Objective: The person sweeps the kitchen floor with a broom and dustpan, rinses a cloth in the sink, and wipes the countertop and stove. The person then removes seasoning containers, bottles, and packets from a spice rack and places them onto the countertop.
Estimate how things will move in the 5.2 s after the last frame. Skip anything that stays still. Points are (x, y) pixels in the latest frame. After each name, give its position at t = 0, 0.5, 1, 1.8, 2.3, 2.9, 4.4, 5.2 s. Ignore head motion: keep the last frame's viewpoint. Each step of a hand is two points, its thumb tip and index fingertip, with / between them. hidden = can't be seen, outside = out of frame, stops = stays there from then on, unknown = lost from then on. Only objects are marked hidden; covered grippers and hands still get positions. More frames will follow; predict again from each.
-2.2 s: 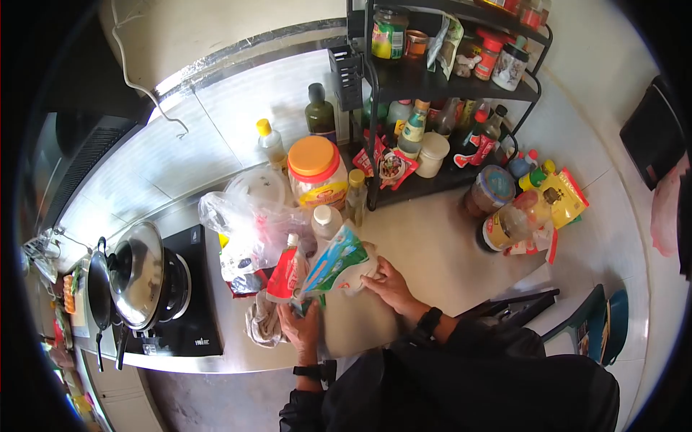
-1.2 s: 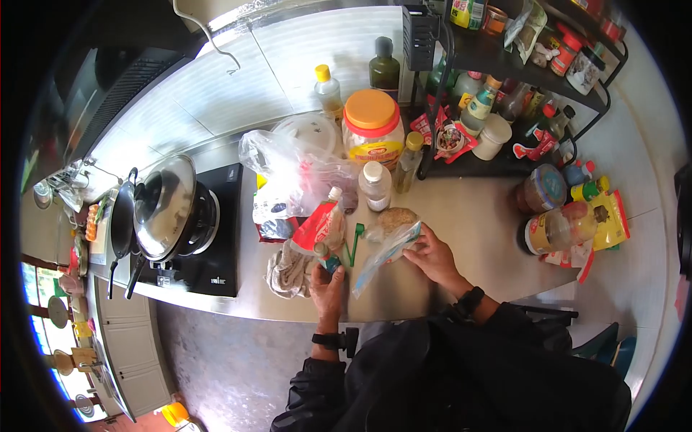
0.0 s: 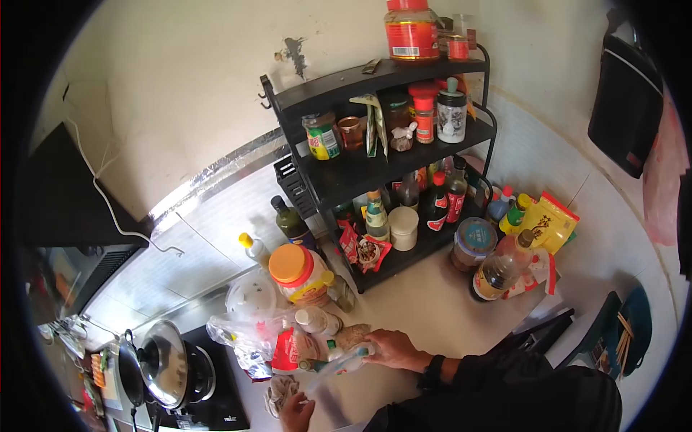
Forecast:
green, blue and white plastic sugar bag: (344, 363) (364, 385) (351, 335) stops
long flat grey patterned strip: (372, 66) (372, 66) (373, 64) (375, 62) (352, 68) (284, 227) outside hidden
left hand: (306, 400)/(303, 395) (141, 386)/(138, 374) (256, 122)/(251, 115) (372, 63)/(363, 62) (330, 74)/(331, 62) (254, 263)/(248, 231) outside unknown
right hand: (367, 360)/(368, 338) (382, 368)/(369, 357) (371, 333)/(375, 316) (420, 305)/(419, 291) (419, 301)/(417, 292) (410, 319)/(406, 312) outside unknown

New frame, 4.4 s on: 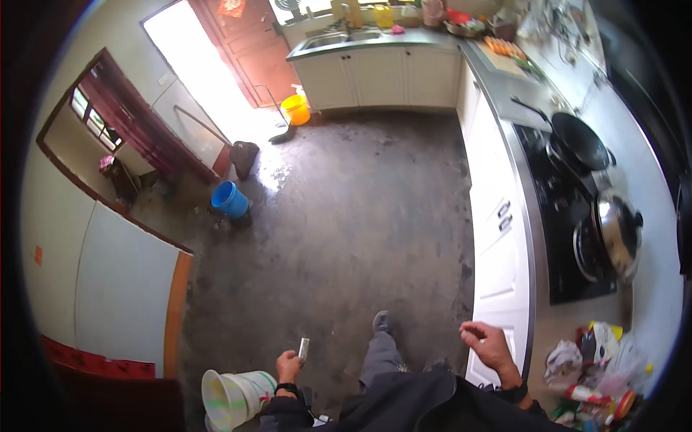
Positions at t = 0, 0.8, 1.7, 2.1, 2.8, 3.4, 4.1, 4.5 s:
long flat grey patterned strip: (304, 350) (274, 273) (264, 170) (265, 134) (278, 93) hidden hidden hidden
left hand: (299, 360)/(295, 353) (270, 278)/(268, 275) (258, 172)/(259, 173) (261, 134)/(261, 135) (274, 93)/(275, 94) (287, 109)/(288, 112) (321, 133)/(321, 136) (347, 178)/(348, 181)
right hand: (464, 336)/(464, 327) (330, 203)/(335, 202) (323, 113)/(329, 116) (323, 101)/(329, 105) (314, 96)/(317, 99) (283, 123)/(286, 130) (267, 187)/(269, 195) (257, 227)/(258, 235)

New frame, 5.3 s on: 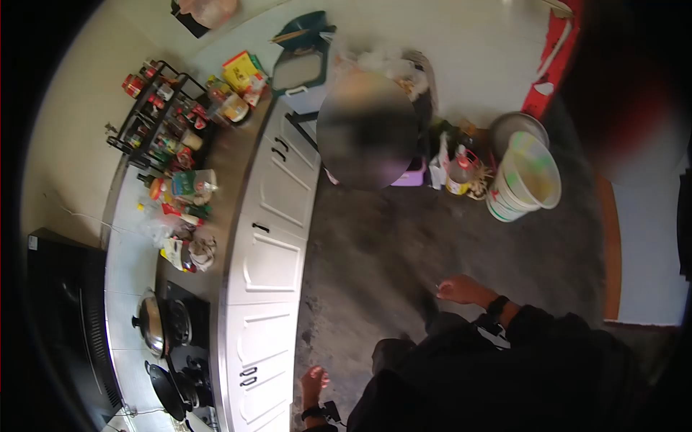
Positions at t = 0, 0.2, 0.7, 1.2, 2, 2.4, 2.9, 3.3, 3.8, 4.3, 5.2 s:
large jar with red lid and red label: (133, 84) (133, 84) (133, 84) (133, 84) (133, 84) (133, 84) (134, 85) (134, 84) (123, 128) (180, 227) (196, 233)
left hand: (322, 370)/(322, 367) (309, 342)/(308, 340) (144, 221)/(144, 214) (103, 190)/(103, 190) (53, 177)/(51, 183) (102, 99)/(99, 102) (134, 76)/(121, 92) (135, 77)/(127, 83) (112, 125)/(109, 126) (178, 211)/(163, 235) unknown
right hand: (439, 299)/(441, 292) (417, 276)/(423, 271) (312, 201)/(320, 198) (235, 169)/(240, 172) (189, 143)/(194, 147) (150, 103)/(150, 107) (179, 90)/(177, 96) (180, 94)/(179, 101) (175, 123)/(175, 130) (170, 156)/(173, 162) unknown

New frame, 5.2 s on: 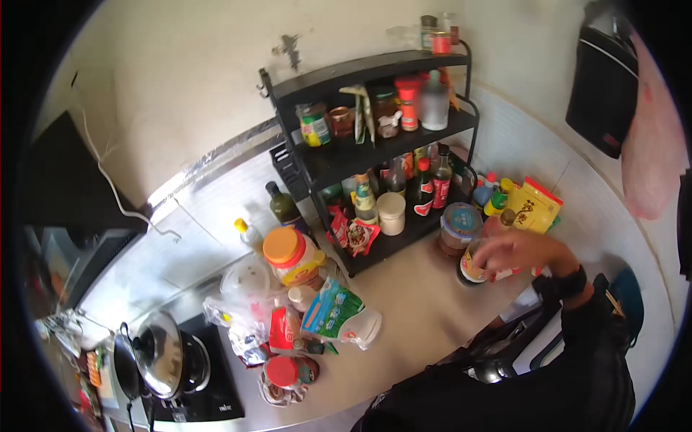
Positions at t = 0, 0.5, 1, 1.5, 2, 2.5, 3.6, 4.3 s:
small red can with gold lid: (440, 42) (440, 42) (440, 42) (443, 39) (450, 39) (460, 10) (347, 382) (365, 373)
clear jar with white lid and dark red label: (450, 28) (450, 28) (450, 28) (447, 26) (450, 23) outside (326, 360) (351, 356)
spice jar with dark grey lid: (428, 30) (428, 30) (428, 30) (425, 27) (427, 26) outside (323, 381) (343, 374)

